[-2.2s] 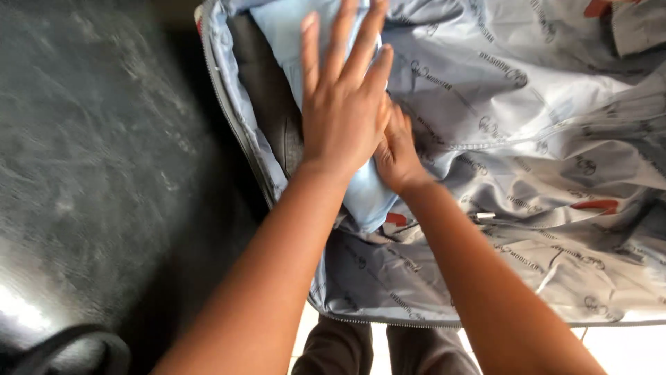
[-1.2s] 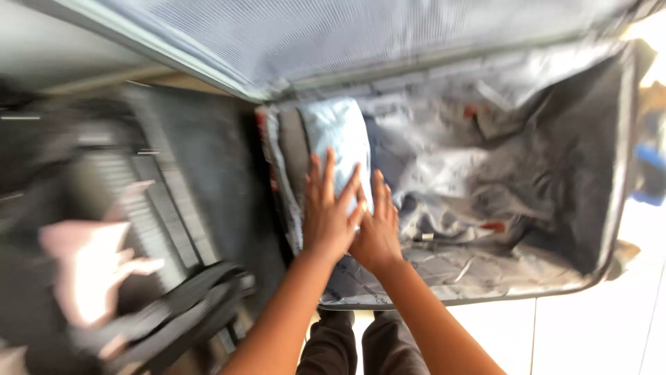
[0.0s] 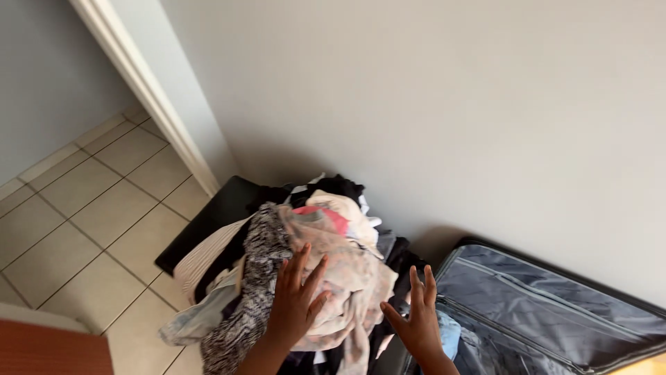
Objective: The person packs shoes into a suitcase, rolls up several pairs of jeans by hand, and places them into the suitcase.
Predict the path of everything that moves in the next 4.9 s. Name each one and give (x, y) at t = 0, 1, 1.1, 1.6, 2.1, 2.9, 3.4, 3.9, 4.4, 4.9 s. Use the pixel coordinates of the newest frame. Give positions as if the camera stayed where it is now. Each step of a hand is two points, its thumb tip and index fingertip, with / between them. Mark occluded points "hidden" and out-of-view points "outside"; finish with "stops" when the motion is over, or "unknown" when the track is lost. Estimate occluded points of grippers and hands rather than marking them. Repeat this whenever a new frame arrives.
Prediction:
dark blue faded jeans: hidden hidden hidden hidden (203, 109) (203, 109) (203, 109) (203, 109) (213, 137) (213, 122)
purple and white patterned garment: (253, 286) (253, 286) (253, 286) (261, 270) (296, 270) (286, 277) (318, 246) stops
pink and white striped garment: (206, 258) (206, 258) (206, 258) (206, 258) (206, 258) (206, 258) (206, 258) (241, 225) (181, 208) (181, 208)
dark brown printed top: (224, 266) (224, 266) (224, 266) (224, 266) (224, 266) (208, 147) (202, 141) (233, 162) (247, 162) (246, 159)
peach floral sheer garment: (341, 281) (341, 281) (341, 281) (341, 281) (360, 256) (353, 243) stops
left hand: (329, 288)/(325, 253) (203, 243)/(193, 223) (207, 237)/(197, 219) (229, 225)/(231, 214) (239, 233)/(251, 211) (218, 202)/(215, 187) (227, 224)/(240, 208) (211, 219)/(217, 206) (240, 194)/(235, 185) (245, 194)/(248, 190)
right hand: (382, 304)/(414, 264) (261, 236)/(270, 200) (255, 230)/(264, 197) (232, 211)/(238, 189) (262, 197)/(273, 197) (251, 198)/(254, 186) (219, 185)/(216, 164) (238, 197)/(249, 189) (227, 207)/(239, 206) (220, 209)/(238, 207)

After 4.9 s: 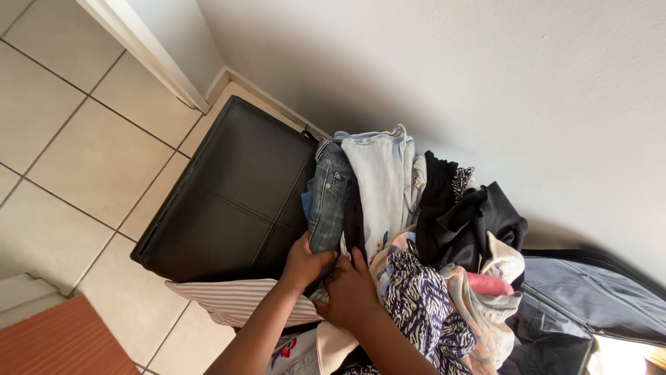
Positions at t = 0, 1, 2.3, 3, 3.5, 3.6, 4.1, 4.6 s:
dark blue faded jeans: (330, 198) outside outside outside outside outside outside outside
medium blue washed jeans: (308, 198) (312, 259) outside outside stops
left hand: (334, 253)/(331, 236) (202, 371)/(191, 325) (369, 308)/(348, 271) (403, 323)/(382, 306) outside outside outside outside
right hand: (316, 305)/(333, 284) (338, 322)/(361, 314) (466, 330)/(453, 321) (461, 361)/(456, 338) outside outside outside unknown

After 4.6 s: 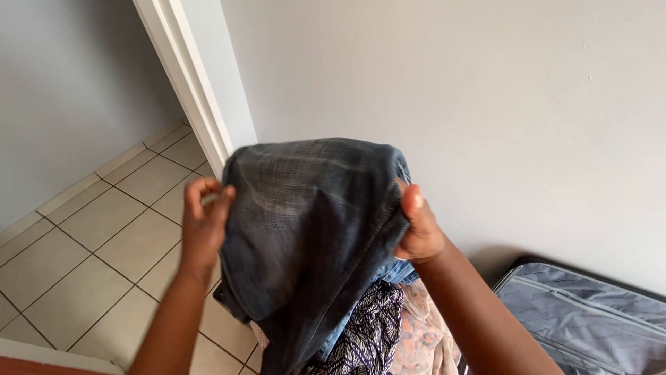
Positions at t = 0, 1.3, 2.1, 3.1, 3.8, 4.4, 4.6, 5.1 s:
dark blue faded jeans: (310, 234) (279, 231) (280, 235) (329, 220) (338, 229) (350, 232) (348, 238) (352, 249)
left hand: (229, 191)/(214, 183) (179, 156)/(190, 160) (175, 129)/(168, 115) (261, 138)/(248, 88) (281, 180)/(269, 137) (331, 159)/(337, 172) (351, 150)/(356, 162) (313, 233)/(320, 158)
right hand: (422, 193)/(354, 171) (388, 178)/(348, 180) (368, 171)/(341, 173) (422, 154)/(411, 152) (397, 147)/(394, 146) (370, 181)/(389, 145) (344, 221)/(352, 172) (403, 170)/(397, 165)

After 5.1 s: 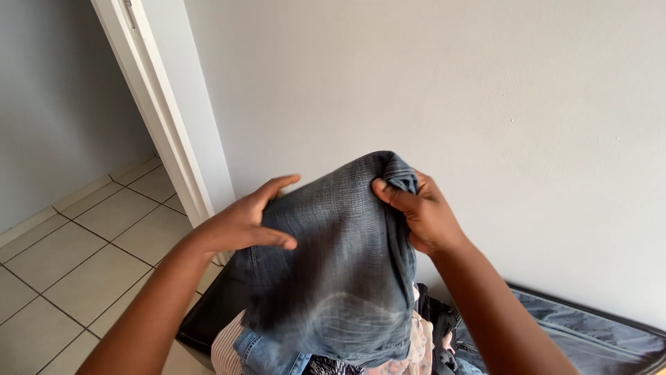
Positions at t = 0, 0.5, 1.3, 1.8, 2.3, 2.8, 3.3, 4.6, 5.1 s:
dark blue faded jeans: (335, 260) (340, 258) (351, 235) (350, 210) (356, 145) (358, 169) (373, 147) (378, 196) (358, 274)
left hand: (298, 247)/(303, 177) (288, 210)/(298, 206) (317, 182)/(326, 180) (276, 163)/(269, 156) (299, 80)/(294, 67) (311, 76)/(305, 63) (313, 83)/(311, 70) (318, 187)/(318, 171) (306, 307)/(312, 304)
right hand: (379, 185)/(374, 181) (411, 178)/(411, 173) (423, 187)/(418, 181) (446, 163)/(444, 171) (454, 86)/(450, 82) (462, 84)/(454, 82) (469, 78)/(460, 76) (454, 191)/(454, 204) (402, 319)/(394, 320)

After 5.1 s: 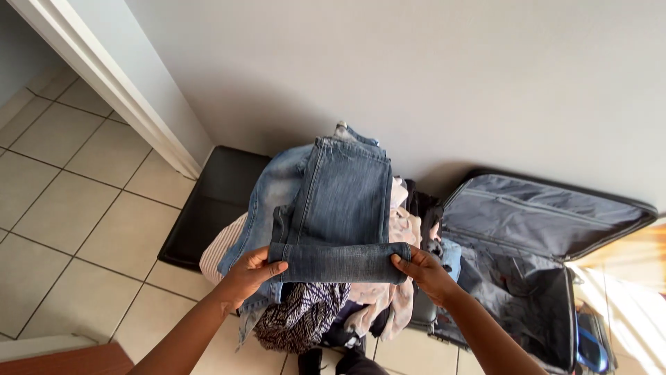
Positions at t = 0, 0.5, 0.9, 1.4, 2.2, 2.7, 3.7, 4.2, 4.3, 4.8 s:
dark blue faded jeans: (341, 217) (347, 212) (344, 207) (347, 202) (345, 203) (345, 204) (356, 204) (356, 219) stops
left hand: (286, 264)/(293, 257) (309, 271)/(296, 246) (317, 273)/(327, 256) (329, 250)/(326, 239) (325, 258)/(340, 234) (318, 237)/(336, 221) (306, 236)/(307, 217) (323, 202)/(312, 195) (322, 204)/(310, 192) (326, 232)/(351, 211)
right hand: (395, 257)/(386, 257) (380, 268)/(377, 268) (377, 262)/(381, 261) (377, 278)/(371, 244) (382, 237)/(389, 221) (383, 269)/(381, 234) (412, 254)/(405, 219) (409, 249)/(409, 233) (405, 248)/(405, 235) (400, 276)/(405, 262)

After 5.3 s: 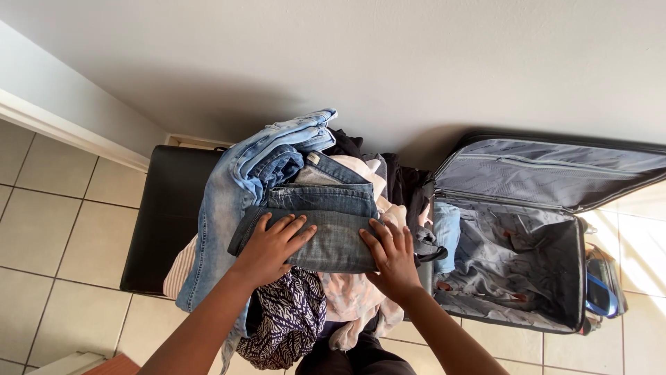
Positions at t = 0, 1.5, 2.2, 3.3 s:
dark blue faded jeans: (317, 229) (316, 250) (315, 249) (480, 253)
left hand: (288, 269)/(312, 227) (286, 225)/(266, 222) (315, 265)/(288, 251) (494, 260)/(467, 225)
right hand: (366, 274)/(362, 230) (340, 291)/(354, 234) (336, 275)/(349, 234) (504, 245)/(474, 249)

